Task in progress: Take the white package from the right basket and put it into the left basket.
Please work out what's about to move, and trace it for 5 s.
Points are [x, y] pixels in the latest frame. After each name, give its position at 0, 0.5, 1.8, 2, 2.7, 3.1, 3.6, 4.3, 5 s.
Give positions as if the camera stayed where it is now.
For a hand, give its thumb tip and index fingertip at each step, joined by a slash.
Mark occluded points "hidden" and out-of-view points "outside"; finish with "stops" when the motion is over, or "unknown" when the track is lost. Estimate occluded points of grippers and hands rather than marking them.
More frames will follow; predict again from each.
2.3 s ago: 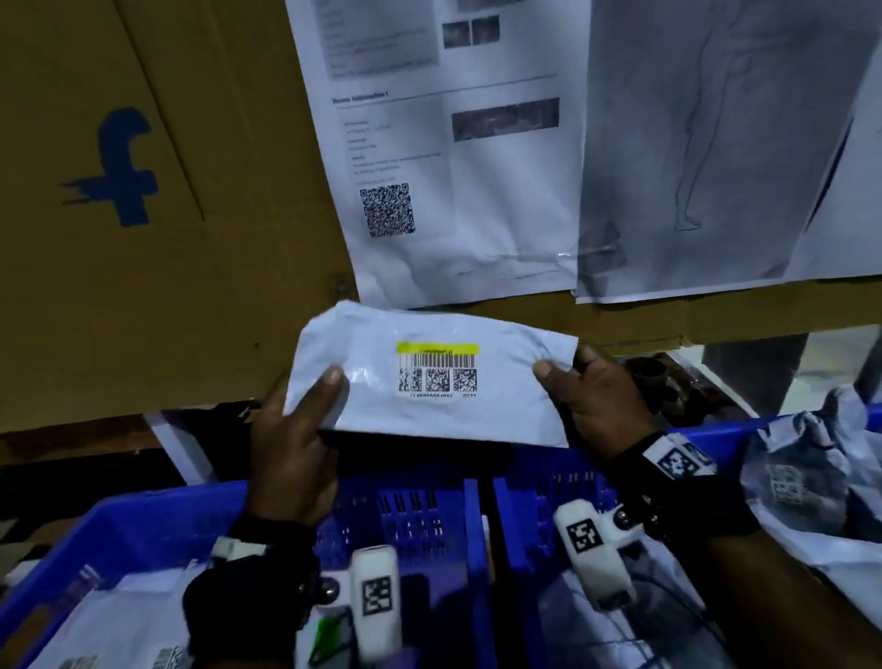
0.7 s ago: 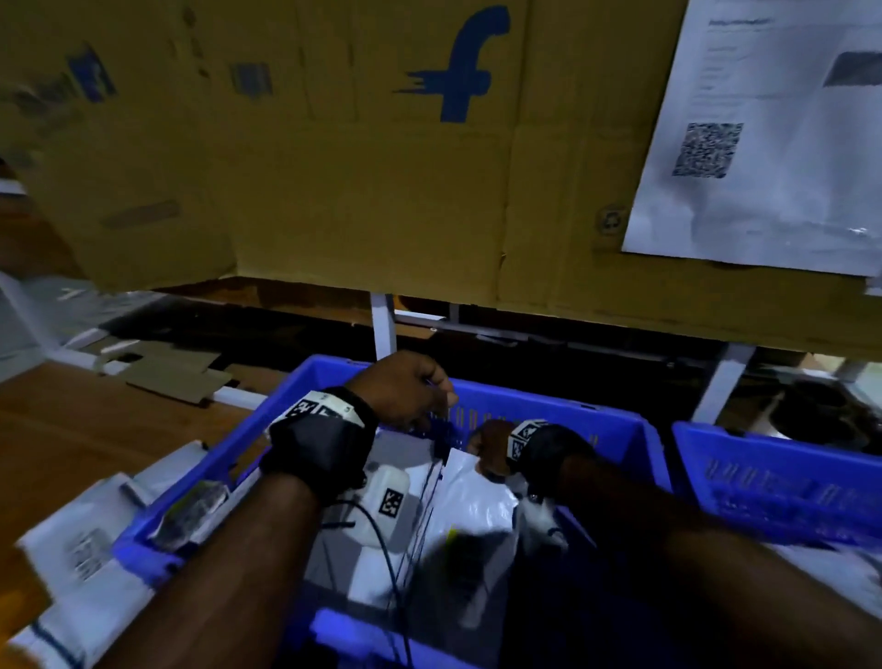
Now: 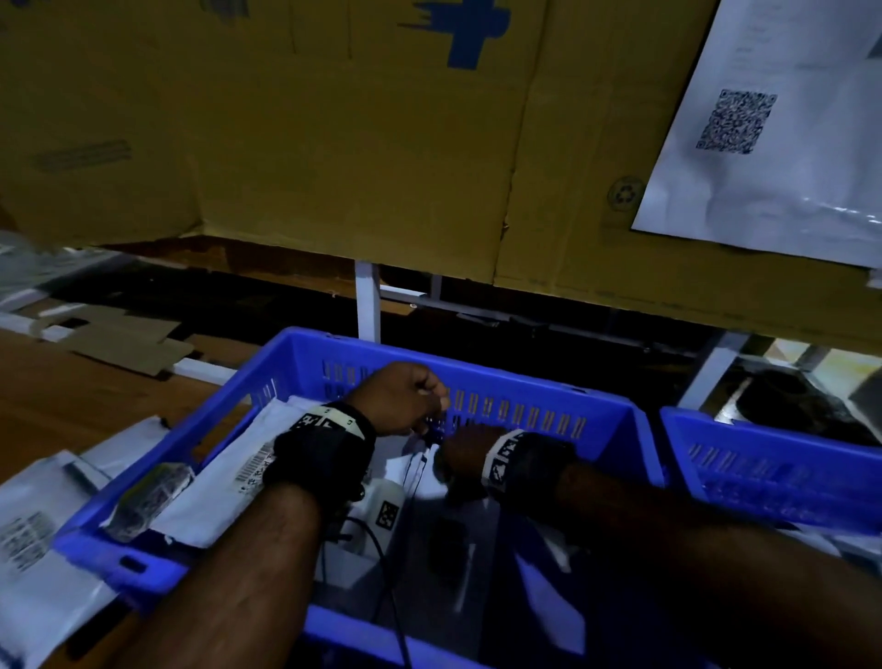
white package with yellow-striped label: [444, 545] [450, 544] [492, 567] stops
long white package with yellow-striped label: hidden hidden outside outside [736, 370] [758, 413] [705, 460] [763, 437] [751, 402]
left hand: [446, 398]/[443, 403] [448, 405]/[448, 410] [767, 430]/[778, 429] [791, 426]/[773, 384] [700, 381]/[721, 375] [737, 455]/[756, 383] [720, 460]/[734, 389] [734, 446]/[736, 374] [731, 406]/[723, 360]
right hand: [455, 475]/[452, 465] [445, 491]/[446, 464] [874, 597]/[862, 565] outside [844, 319]/[825, 329] [827, 388]/[850, 372] [800, 397]/[837, 380] outside [803, 411]/[758, 380]

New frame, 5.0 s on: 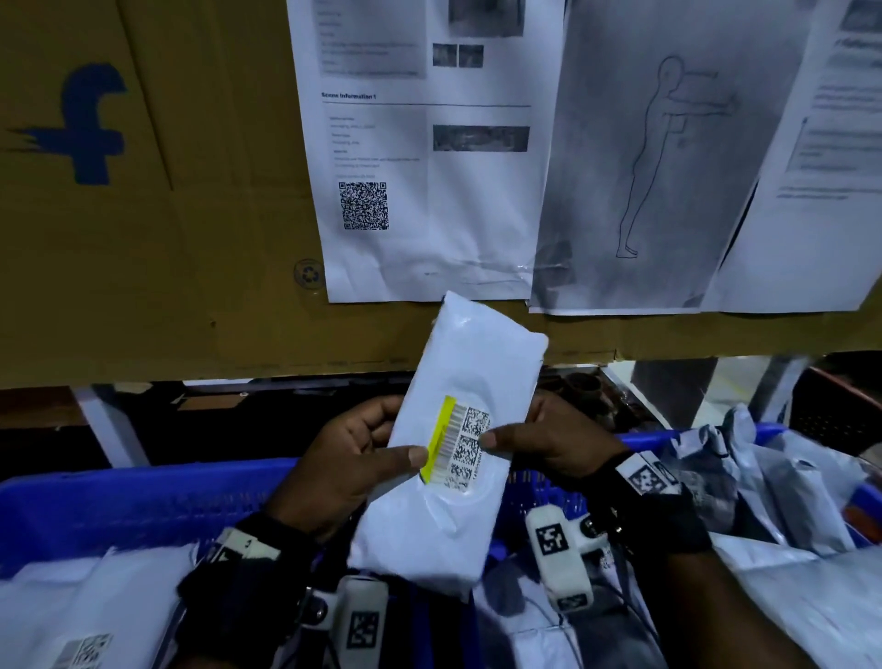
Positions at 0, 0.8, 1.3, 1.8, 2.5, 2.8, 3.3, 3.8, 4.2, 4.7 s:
long white package with yellow-striped label: [449, 441] [390, 383] [411, 405] [344, 444] [281, 464] [266, 475] [223, 478] [212, 480] [263, 551] [241, 660]
left hand: [422, 454]/[425, 408] [355, 408]/[349, 361] [322, 421]/[309, 379] [223, 473]/[233, 418] [124, 537]/[121, 461] [93, 565]/[99, 491] [39, 591]/[49, 504] [8, 604]/[24, 522] [31, 604]/[46, 574] [154, 531]/[145, 528]
right hand: [482, 440]/[464, 416] [477, 413]/[468, 392] [497, 383]/[482, 371] [447, 373]/[436, 362] [405, 362]/[399, 352] [384, 361]/[381, 357] [349, 350]/[345, 335] [342, 346]/[345, 337] [279, 417]/[291, 415] [250, 553]/[269, 547]

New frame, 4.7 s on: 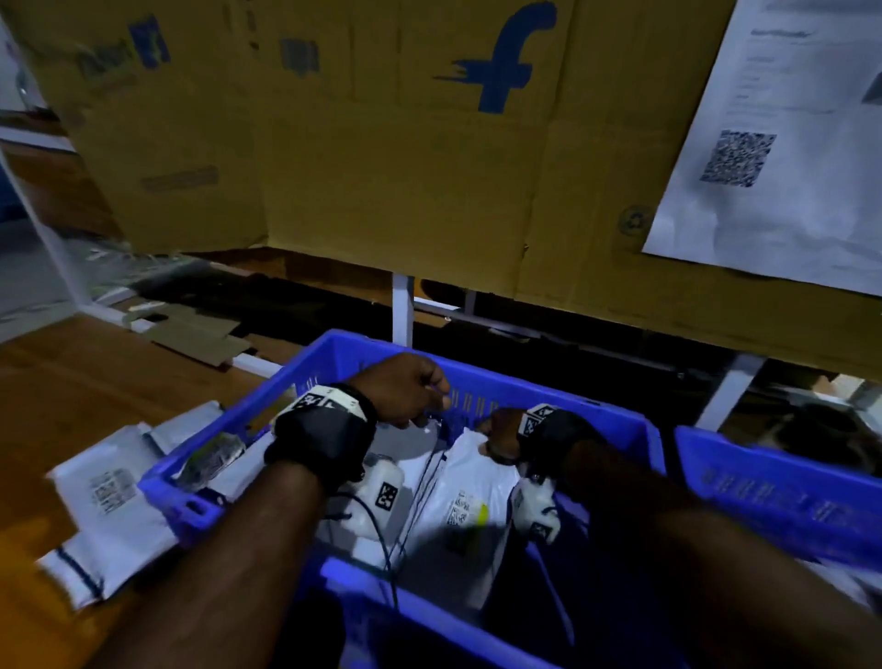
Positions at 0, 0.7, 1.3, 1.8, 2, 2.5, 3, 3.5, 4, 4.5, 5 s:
long white package with yellow-striped label: [460, 521] [472, 510] [467, 415] [443, 404] [440, 401] [441, 411] [439, 379] [453, 421] [456, 397] [465, 437] [469, 433]
left hand: [449, 399]/[446, 395] [458, 421]/[448, 404] [448, 398]/[454, 378] [421, 387]/[414, 367] [415, 385]/[410, 368] [424, 398]/[426, 386] [424, 388]/[436, 363] [415, 388]/[408, 369] [408, 385]/[394, 359] [451, 445]/[447, 433] [450, 452]/[446, 435]
right hand: [480, 446]/[490, 448] [487, 416]/[487, 416] [506, 367]/[503, 368] [479, 378]/[476, 373] [474, 398]/[476, 397] [486, 401]/[483, 398] [468, 417]/[465, 415] [491, 428]/[493, 418] [517, 387]/[510, 377] [513, 389]/[508, 381] [518, 377]/[522, 377]

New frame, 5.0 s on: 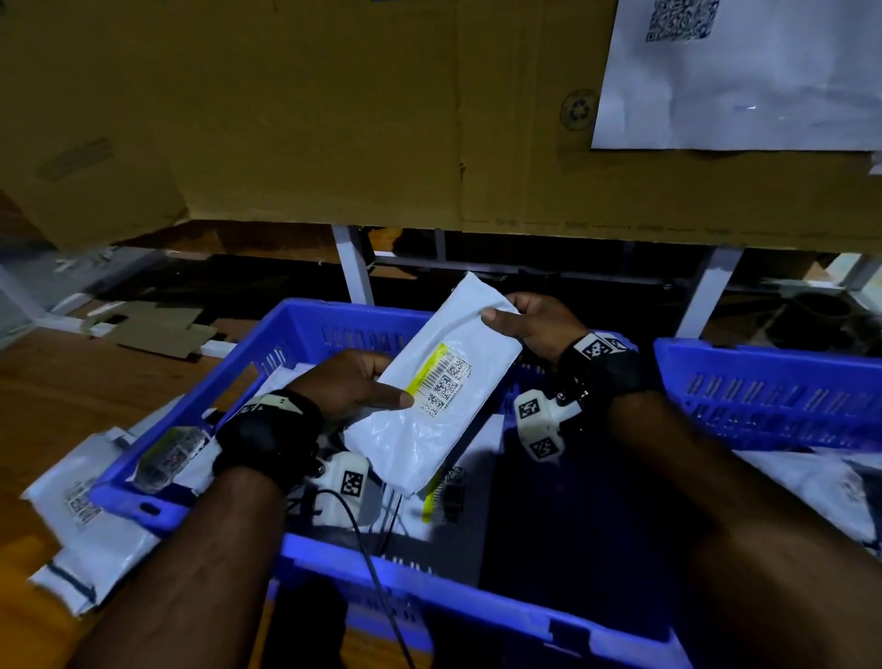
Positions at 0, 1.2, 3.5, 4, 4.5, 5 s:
long white package with yellow-striped label: [437, 383] [445, 471] hidden hidden hidden hidden
small white package with barcode label: hidden hidden hidden [705, 288] [606, 309] [577, 285]
left hand: [416, 406]/[414, 389] [396, 377]/[393, 370] [617, 368]/[625, 363] [643, 268]/[688, 317] [571, 255]/[597, 248] [572, 258]/[579, 237]
right hand: [481, 316]/[486, 316] [477, 404]/[482, 393] [795, 403]/[794, 394] [858, 330]/[863, 309] [679, 281]/[700, 271] [594, 291]/[590, 266]

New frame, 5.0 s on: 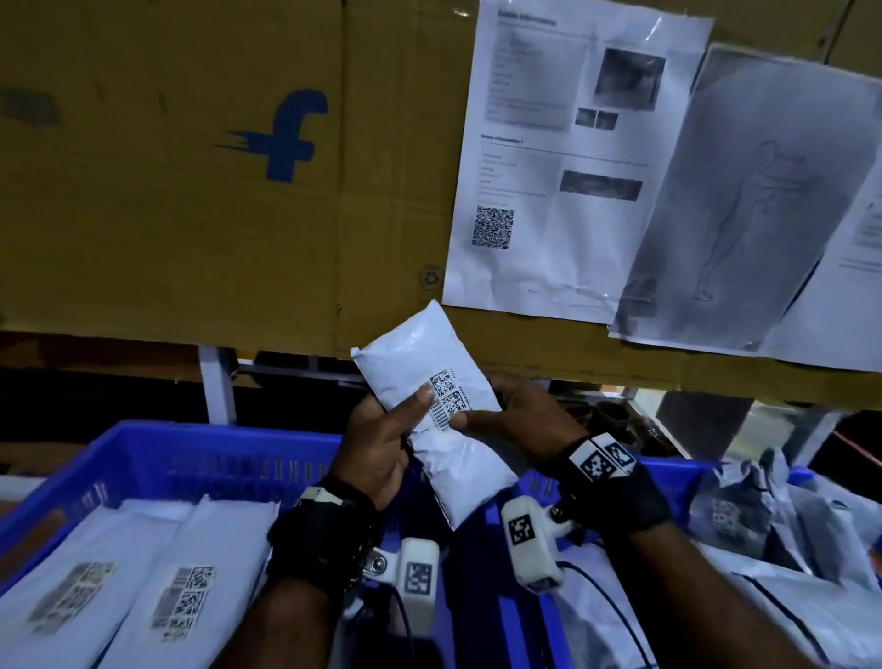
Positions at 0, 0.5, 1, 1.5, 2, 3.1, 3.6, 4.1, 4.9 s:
small white package with barcode label: [436, 411] [414, 407] [412, 414] [437, 453] [436, 459] [431, 465] [429, 467] [368, 562] [305, 627]
left hand: [431, 390]/[436, 371] [386, 377]/[400, 365] [395, 382]/[405, 374] [438, 447]/[438, 429] [433, 476]/[433, 432] [429, 493]/[428, 442] [424, 498]/[427, 446] [311, 473]/[309, 461] [305, 491]/[309, 492]
right hand: [449, 418]/[446, 394] [444, 436]/[437, 409] [433, 446]/[423, 419] [466, 397]/[453, 390] [467, 395]/[457, 400] [467, 390]/[464, 419] [464, 394]/[466, 415] [400, 471]/[408, 475] [323, 575]/[366, 575]

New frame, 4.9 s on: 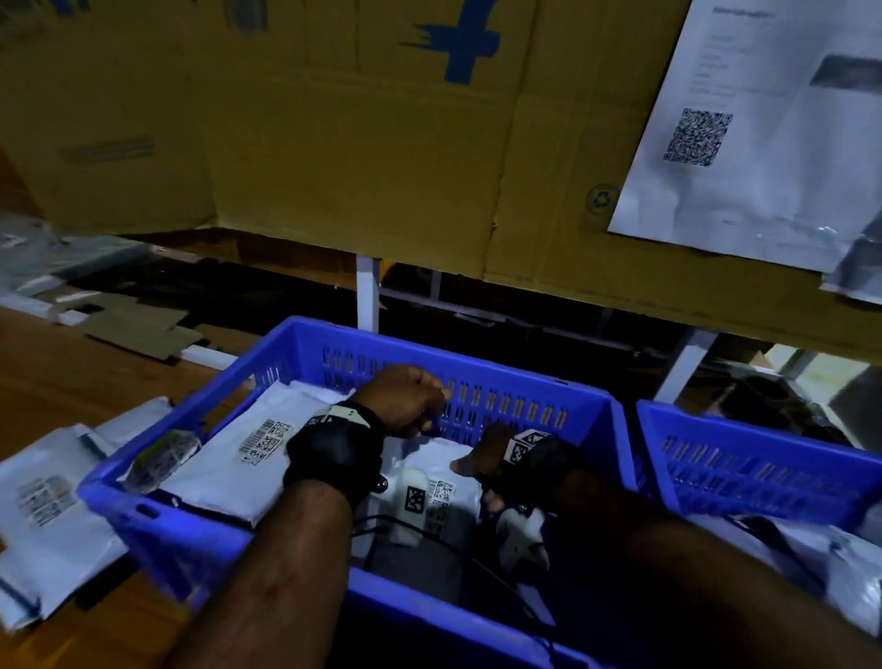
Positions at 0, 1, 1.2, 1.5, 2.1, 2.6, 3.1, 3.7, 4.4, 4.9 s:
white package with black stripe and yellow label: hidden hidden hidden hidden [723, 477] [758, 425] [725, 406] [709, 404] [697, 415] [691, 439]
left hand: [442, 399]/[445, 400] [524, 414]/[513, 422] [612, 407]/[607, 404] [777, 421]/[763, 408] [781, 476]/[750, 423] [763, 374]/[740, 356] [617, 407]/[679, 411] [634, 369]/[667, 359] [614, 385]/[635, 365] [616, 392]/[641, 376]
right hand: [448, 476]/[485, 485] [586, 387]/[606, 406] [695, 396]/[715, 416] [735, 528]/[727, 502] [729, 491]/[719, 480] [778, 480]/[771, 462] [806, 425]/[805, 405] [780, 412]/[782, 369] [772, 427]/[769, 389] [812, 397]/[828, 365]

